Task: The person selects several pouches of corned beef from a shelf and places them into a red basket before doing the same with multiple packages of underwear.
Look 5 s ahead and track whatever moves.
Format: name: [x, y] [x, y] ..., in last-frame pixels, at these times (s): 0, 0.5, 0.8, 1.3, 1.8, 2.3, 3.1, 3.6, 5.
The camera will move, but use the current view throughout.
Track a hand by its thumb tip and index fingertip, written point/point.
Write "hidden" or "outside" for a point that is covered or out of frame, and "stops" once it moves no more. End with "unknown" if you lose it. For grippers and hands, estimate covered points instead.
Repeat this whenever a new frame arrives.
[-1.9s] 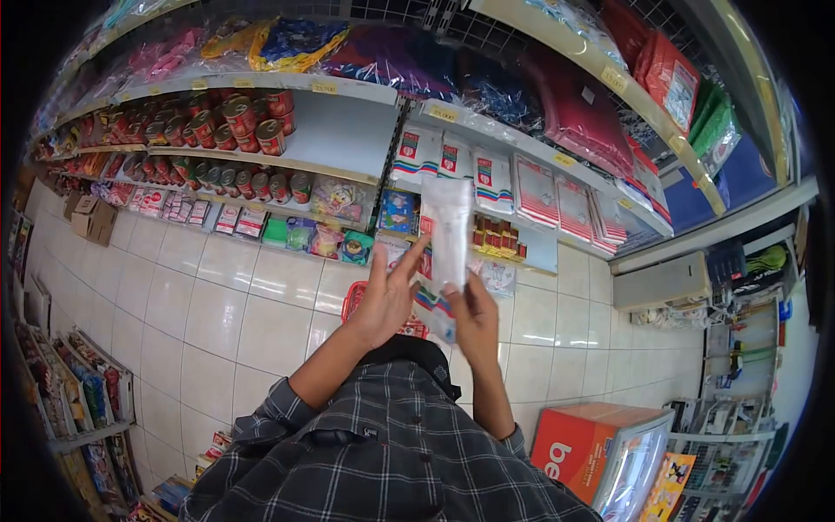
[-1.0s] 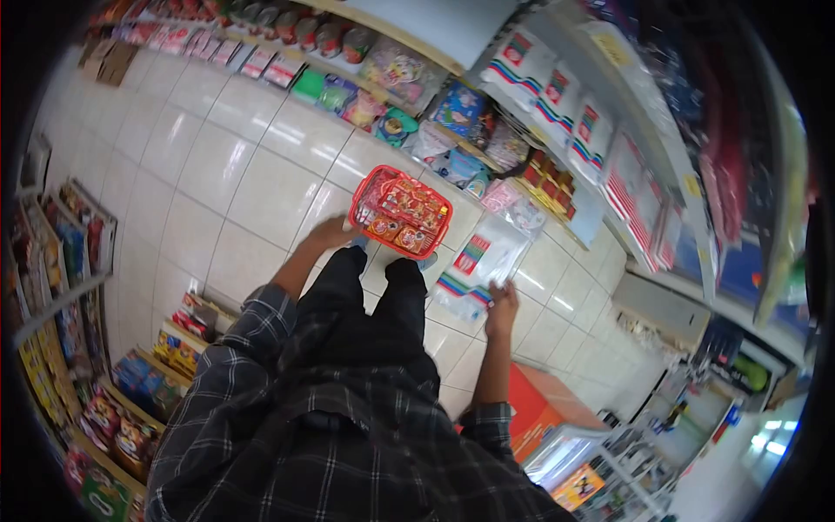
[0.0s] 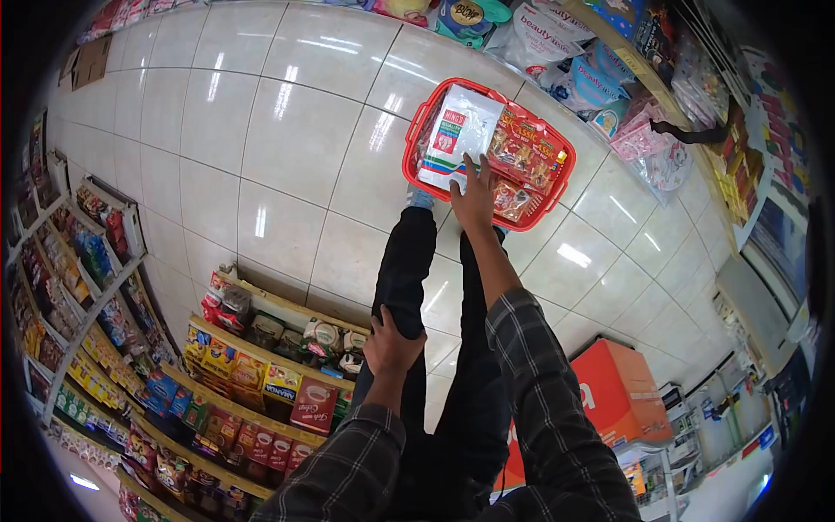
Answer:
white Hing's underwear package: [458, 138] [460, 139] [465, 141] [477, 164] [477, 164] [477, 164] [477, 164] hidden hidden
left hand: [420, 334]/[380, 307] [426, 331]/[384, 308] [430, 327]/[387, 303] [425, 278]/[405, 243] [308, 363]/[312, 346] [315, 388]/[322, 365] unknown
right hand: [456, 182]/[471, 156] [451, 184]/[463, 154] [461, 184]/[470, 157] [532, 354]/[535, 341] unknown

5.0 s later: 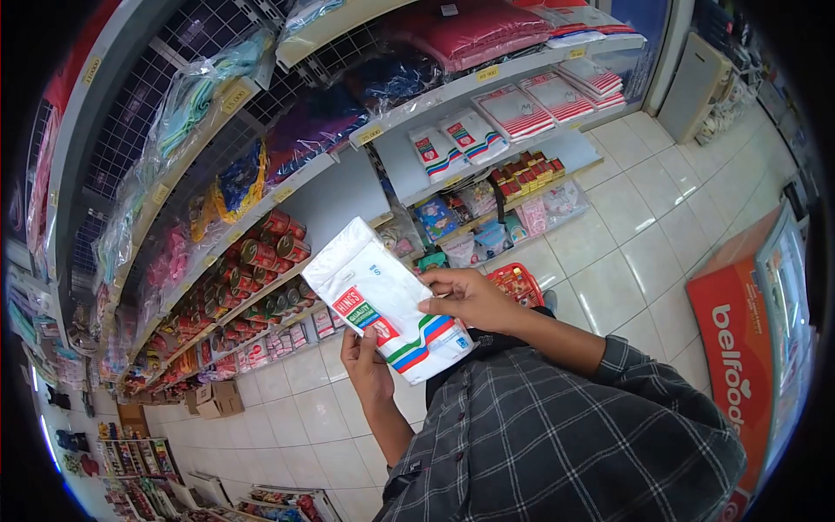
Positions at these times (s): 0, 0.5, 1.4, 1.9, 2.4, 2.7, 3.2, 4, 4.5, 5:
white Hing's underwear package: [386, 301] [399, 301] [409, 303] [408, 308] [407, 309] [408, 304] [408, 312] [412, 309] stops
left hand: [371, 328]/[367, 318] [378, 326]/[377, 316] [392, 334]/[389, 322] [388, 336]/[384, 324] [388, 337]/[387, 330] [393, 332]/[392, 327] [385, 336]/[385, 325] [392, 338]/[391, 330] [389, 341]/[389, 329] [384, 346]/[387, 332]
right hand: [424, 309]/[412, 290] [432, 311]/[422, 289] [447, 306]/[437, 290] [442, 314]/[430, 299] [443, 312]/[432, 295] [442, 306]/[435, 288] [441, 312]/[429, 297] [439, 311]/[432, 292] [441, 311]/[434, 295] [433, 312]/[426, 299]

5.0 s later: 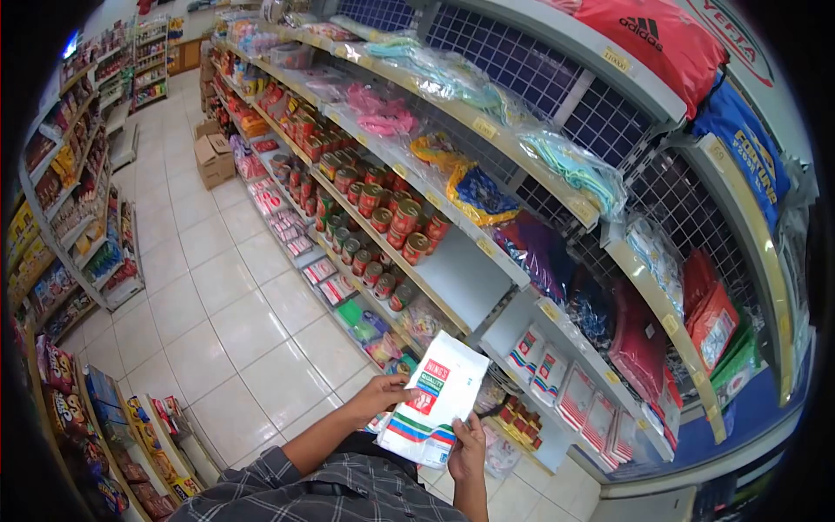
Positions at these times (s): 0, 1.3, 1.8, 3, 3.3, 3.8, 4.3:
white Hing's underwear package: [434, 399] [392, 429] stops
white Hing's underwear package: [549, 373] [549, 373] [549, 373] [549, 373] [549, 373] [551, 370] [541, 396]
left hand: [415, 394]/[421, 388] [349, 472]/[331, 461] [350, 472]/[333, 460] [351, 467]/[336, 458] [356, 459]/[339, 454] [326, 462]/[320, 467] [488, 428]/[481, 416]
right hand: [458, 421]/[460, 410] [398, 437]/[399, 437] [380, 432]/[390, 417] [427, 418]/[428, 415] [498, 382]/[496, 384] [535, 377]/[545, 378] [549, 425]/[549, 423]

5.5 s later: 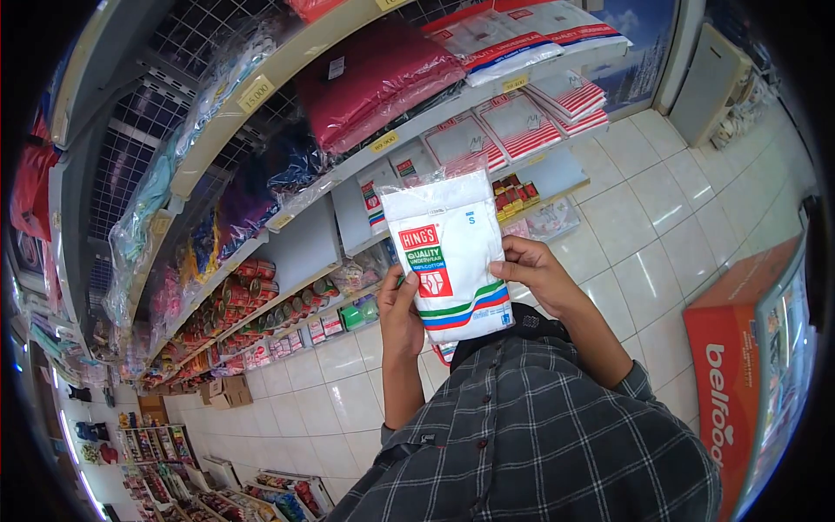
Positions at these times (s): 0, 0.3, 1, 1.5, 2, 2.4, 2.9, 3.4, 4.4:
white Hing's underwear package: [447, 256] [453, 247] [446, 256] [445, 260] [448, 265] [446, 269] [443, 279] [499, 324] [469, 322]
left hand: [412, 274]/[413, 264] [420, 273]/[422, 258] [417, 284]/[419, 268] [413, 283]/[415, 267] [411, 284]/[415, 272] [421, 294]/[425, 281] [409, 303]/[420, 297] [475, 398]/[446, 403] [489, 395]/[479, 401]
right hand: [493, 267]/[485, 257] [493, 255]/[489, 244] [487, 262]/[481, 252] [487, 268]/[481, 261] [488, 279]/[483, 272] [485, 272]/[482, 266] [468, 280]/[470, 276] [502, 318]/[510, 314] [477, 339]/[463, 319]

